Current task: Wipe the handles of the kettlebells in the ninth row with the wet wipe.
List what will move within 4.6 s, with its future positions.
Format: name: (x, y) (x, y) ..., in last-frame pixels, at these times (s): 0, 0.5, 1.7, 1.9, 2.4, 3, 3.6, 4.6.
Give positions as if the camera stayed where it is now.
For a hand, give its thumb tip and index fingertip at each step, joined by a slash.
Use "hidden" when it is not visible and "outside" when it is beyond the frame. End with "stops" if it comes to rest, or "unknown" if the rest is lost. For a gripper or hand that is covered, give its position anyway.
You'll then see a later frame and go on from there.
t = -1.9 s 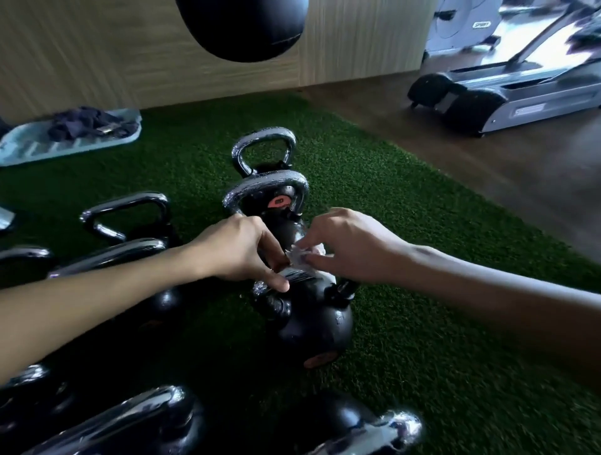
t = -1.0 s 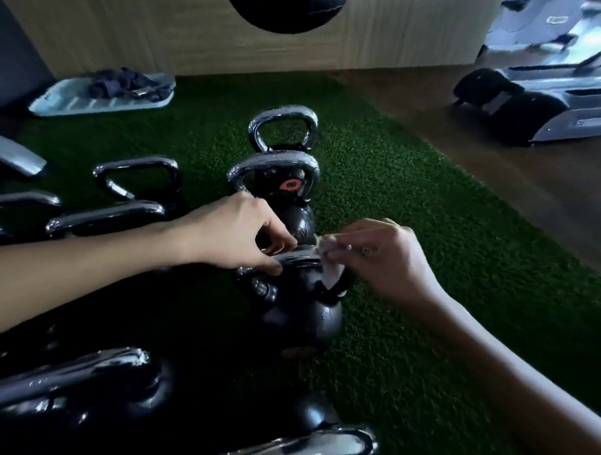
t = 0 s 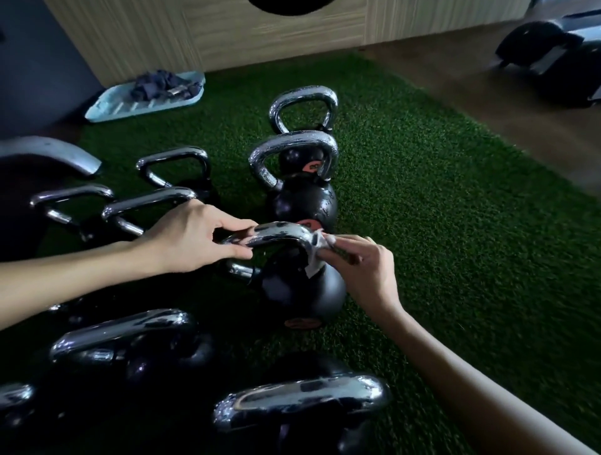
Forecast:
white wet wipe: (317, 250) (340, 232) (293, 227) (325, 217) (367, 210) (335, 217) (309, 239) (323, 210)
black 16 kg kettlebell with chrome handle: (296, 276) (313, 278) (319, 276) (332, 272) (358, 265) (357, 267) (352, 269) (320, 284)
left hand: (255, 254)/(262, 220) (309, 245)/(314, 211) (294, 242)/(304, 208) (330, 232)/(335, 202) (369, 224)/(373, 204) (340, 232)/(338, 215) (318, 253)/(314, 250) (321, 224)/(321, 180)
right hand: (319, 252)/(322, 239) (340, 229)/(345, 212) (318, 238)/(313, 205) (352, 237)/(349, 202) (393, 234)/(394, 204) (394, 233)/(399, 199) (377, 232)/(379, 198) (331, 217)/(333, 198)

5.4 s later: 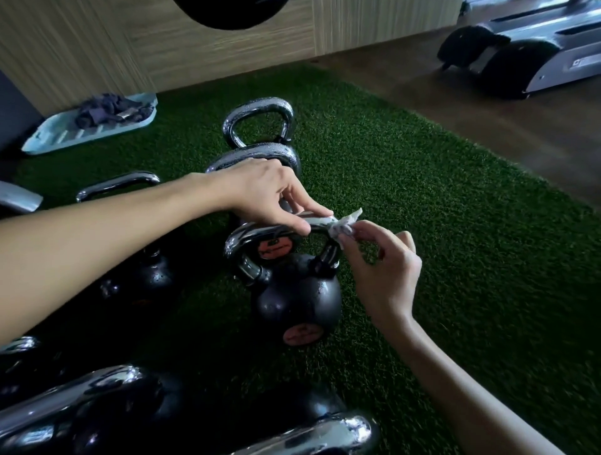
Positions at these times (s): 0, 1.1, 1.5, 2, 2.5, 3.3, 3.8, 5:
white wet wipe: (344, 224) (319, 209) (316, 214) (272, 213) (232, 235) (242, 257) (344, 244) (356, 240)
black 16 kg kettlebell with chrome handle: (294, 283) (289, 267) (284, 267) (273, 265) (291, 260) (291, 257) (296, 296) (287, 285)
left hand: (313, 229)/(333, 210) (292, 202)/(315, 193) (281, 204)/(307, 193) (280, 202)/(295, 192) (276, 199)/(289, 189) (280, 203)/(292, 192) (294, 250)/(311, 229) (241, 216)/(281, 220)
right hand: (343, 234)/(351, 227) (316, 205)/(323, 206) (311, 212)/(319, 212) (268, 216)/(276, 211) (234, 241)/(236, 234) (246, 260)/(248, 254) (347, 248)/(351, 242) (358, 245)/(361, 239)

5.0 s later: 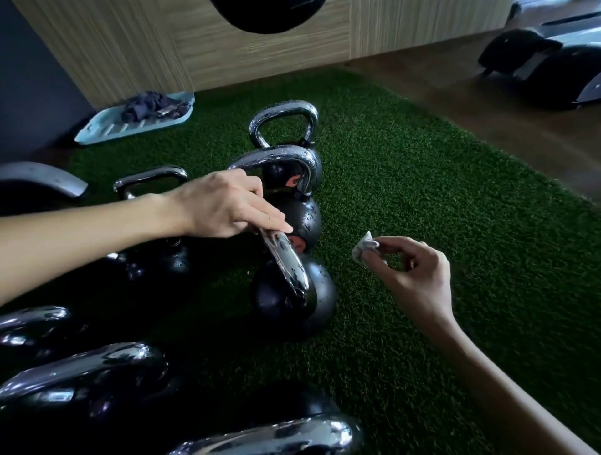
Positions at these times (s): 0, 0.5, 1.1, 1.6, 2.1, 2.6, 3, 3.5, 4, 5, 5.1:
white wet wipe: (364, 247) (338, 242) (275, 249) (212, 229) (212, 268) (208, 304) (244, 329) (251, 310) (219, 319) (211, 272) (210, 274)
black 16 kg kettlebell with chrome handle: (292, 285) (290, 283) (273, 294) (266, 298) (264, 303) (258, 301) (261, 291) (259, 297) (257, 303) (251, 311) (253, 311)
left hand: (254, 215)/(292, 221) (297, 232)/(264, 203) (230, 273)/(216, 222) (209, 285)/(208, 229) (203, 293)/(204, 234) (198, 290)/(201, 234) (202, 286)/(206, 233) (198, 288)/(204, 234) (191, 295)/(197, 238) (187, 300)/(195, 241) (187, 299)/(196, 239)
right hand: (365, 252)/(370, 246) (338, 247)/(342, 238) (274, 245)/(277, 245) (214, 228)/(216, 232) (210, 270)/(207, 258) (206, 311)/(204, 304) (246, 339)/(234, 323) (247, 321)/(233, 314) (214, 327)/(208, 317) (203, 274)/(204, 267) (204, 278)/(204, 270)

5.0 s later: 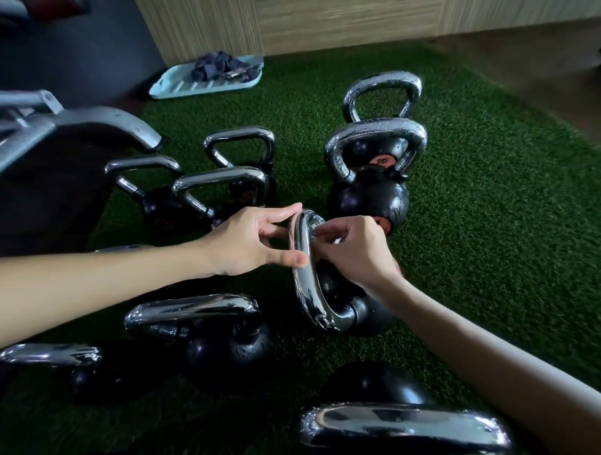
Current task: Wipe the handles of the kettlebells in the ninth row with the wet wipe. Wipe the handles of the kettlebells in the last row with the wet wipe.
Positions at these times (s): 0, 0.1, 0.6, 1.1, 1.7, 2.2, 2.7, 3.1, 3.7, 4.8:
white wet wipe: (317, 240) (318, 242) (326, 231) (432, 224) (465, 235) (486, 230) (479, 208) (447, 125) (388, 108) (398, 110)
black 16 kg kettlebell with chrome handle: (340, 286) (342, 286) (342, 285) (381, 270) (388, 266) (382, 259) stops
left hand: (304, 264)/(305, 206) (305, 263)/(305, 204) (311, 263)/(307, 204) (408, 224)/(377, 178) (431, 259)/(385, 220) (364, 243)/(410, 207) (368, 229)/(426, 191) (375, 146)/(381, 117) (360, 135)/(369, 117) (355, 138)/(355, 123)
right hand: (310, 241)/(312, 234) (311, 245)/(312, 237) (318, 236)/(324, 227) (429, 228)/(436, 219) (461, 236)/(469, 228) (479, 235)/(492, 227) (474, 213)/(483, 204) (442, 133)/(451, 121) (379, 119)/(387, 109) (395, 115)/(397, 113)

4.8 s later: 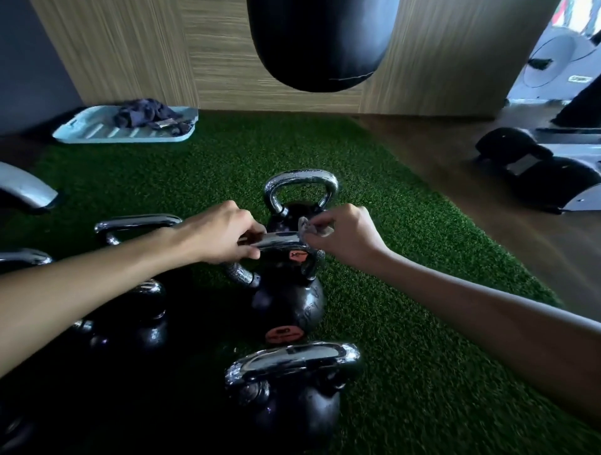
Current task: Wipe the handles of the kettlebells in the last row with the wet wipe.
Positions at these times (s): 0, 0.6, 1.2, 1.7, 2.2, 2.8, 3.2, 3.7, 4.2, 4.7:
white wet wipe: (307, 228) (303, 242) (311, 257) (319, 213) (279, 215) (292, 234) (347, 241) (331, 233) (299, 247) (290, 269)
black 20 kg kettlebell with chrome handle: (284, 289) (271, 285) (272, 283) (286, 289) (286, 289) (299, 289) (317, 288) stops
left hand: (264, 254)/(266, 233) (230, 257)/(234, 227) (236, 250)/(237, 226) (302, 219)/(298, 210) (277, 221)/(277, 219) (299, 238)/(303, 216) (351, 239)/(354, 226) (332, 248)/(334, 216) (303, 259)/(299, 238) (296, 269)/(291, 256)
right hand: (304, 234)/(306, 230) (306, 244)/(306, 240) (305, 260)/(308, 250) (319, 222)/(321, 204) (281, 228)/(286, 201) (317, 251)/(326, 241) (348, 259)/(352, 251) (358, 258)/(356, 243) (362, 257)/(360, 247) (351, 252)/(352, 248)

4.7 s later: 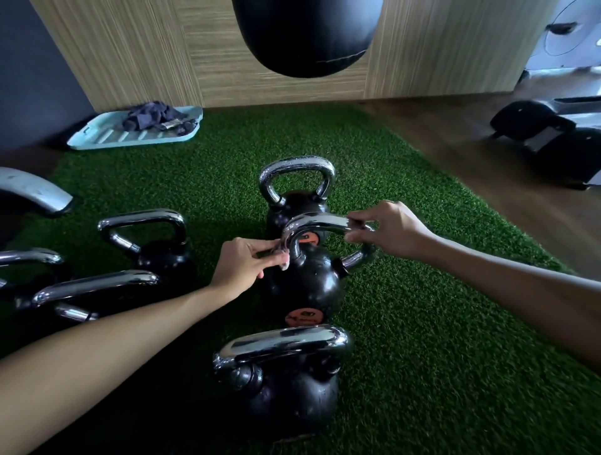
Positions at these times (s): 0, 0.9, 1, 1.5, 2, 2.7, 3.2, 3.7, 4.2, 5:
white wet wipe: (283, 257) (246, 185) (243, 187) (323, 215) (319, 222) (320, 234) (318, 209) (306, 203) (295, 203) (259, 204)
black 20 kg kettlebell with chrome handle: (306, 271) (264, 279) (264, 279) (270, 278) (274, 277) (276, 256) (277, 254) (273, 252) (268, 256) (265, 256)
left hand: (287, 256)/(284, 244) (238, 185)/(240, 178) (234, 179)/(239, 173) (274, 218)/(281, 202) (280, 225)/(290, 204) (286, 197)/(287, 187) (286, 194)/(284, 186) (285, 192)/(282, 185) (252, 207)/(255, 186) (248, 210)/(252, 191)
right hand: (341, 236)/(343, 232) (239, 206)/(249, 188) (244, 199)/(256, 192) (324, 213)/(322, 213) (316, 234)/(321, 214) (314, 242)/(322, 231) (310, 209)/(317, 204) (314, 210)/(311, 199) (304, 210)/(302, 198) (269, 206)/(266, 198)

